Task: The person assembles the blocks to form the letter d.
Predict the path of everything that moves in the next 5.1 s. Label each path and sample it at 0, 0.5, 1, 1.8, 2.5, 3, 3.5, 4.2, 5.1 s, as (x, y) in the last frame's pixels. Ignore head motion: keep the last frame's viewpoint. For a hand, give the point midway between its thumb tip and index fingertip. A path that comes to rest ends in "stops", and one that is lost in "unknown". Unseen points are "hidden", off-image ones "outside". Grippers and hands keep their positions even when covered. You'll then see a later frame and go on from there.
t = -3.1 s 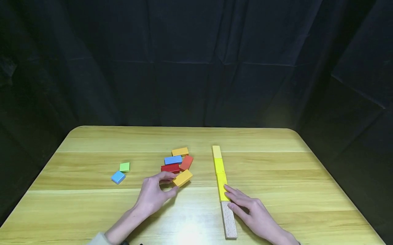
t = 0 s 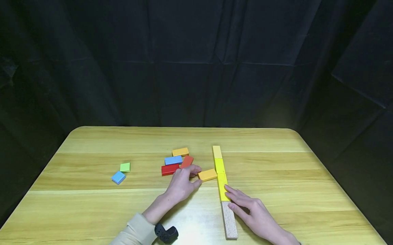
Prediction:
dark red rectangular block: (170, 169) (170, 169) (170, 169) (170, 169) (170, 170) (170, 170) (171, 169) (175, 168) (182, 178)
left hand: (209, 173) (205, 174) (183, 171) (172, 168) (172, 168) (172, 168) (173, 168) (177, 168) (184, 176)

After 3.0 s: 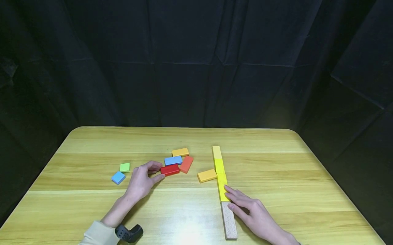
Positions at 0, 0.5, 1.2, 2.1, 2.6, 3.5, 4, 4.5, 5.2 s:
dark red rectangular block: (170, 170) (171, 170) (175, 169) (182, 178) (183, 180) (188, 180) stops
left hand: (172, 168) (173, 168) (177, 169) (184, 176) (185, 178) (191, 180) stops

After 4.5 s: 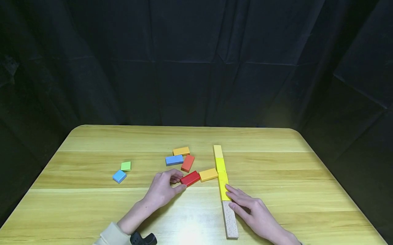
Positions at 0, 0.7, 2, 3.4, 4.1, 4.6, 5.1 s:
long blue rectangular block: (174, 160) (174, 160) (174, 160) (174, 161) (172, 166) (172, 177) (170, 183)
left hand: (192, 179) (193, 179) (178, 156) (180, 158) (178, 165) (178, 175) (177, 181)

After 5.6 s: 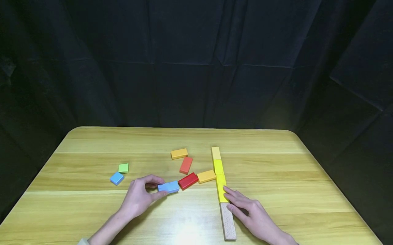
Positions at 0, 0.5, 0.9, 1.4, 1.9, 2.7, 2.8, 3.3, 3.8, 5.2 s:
long blue rectangular block: (168, 187) (168, 189) (170, 191) (173, 194) (175, 196) stops
left hand: (175, 185) (175, 187) (178, 190) (181, 193) (183, 195) (184, 194) (183, 192) (178, 172) (180, 157) (182, 156)

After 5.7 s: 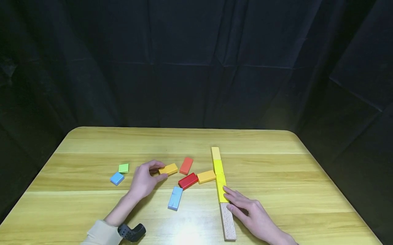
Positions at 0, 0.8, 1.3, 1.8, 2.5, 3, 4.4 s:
orange rectangular block: (168, 170) (155, 193) (154, 204) (158, 212) (168, 222) (172, 222) (179, 222)
left hand: (175, 168) (163, 192) (163, 202) (169, 210) (178, 217) (177, 219) (184, 221)

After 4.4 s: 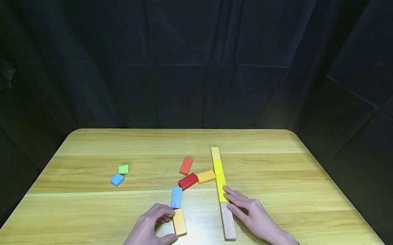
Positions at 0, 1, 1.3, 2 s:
left hand: (185, 221) (183, 182) (187, 170) (194, 164)

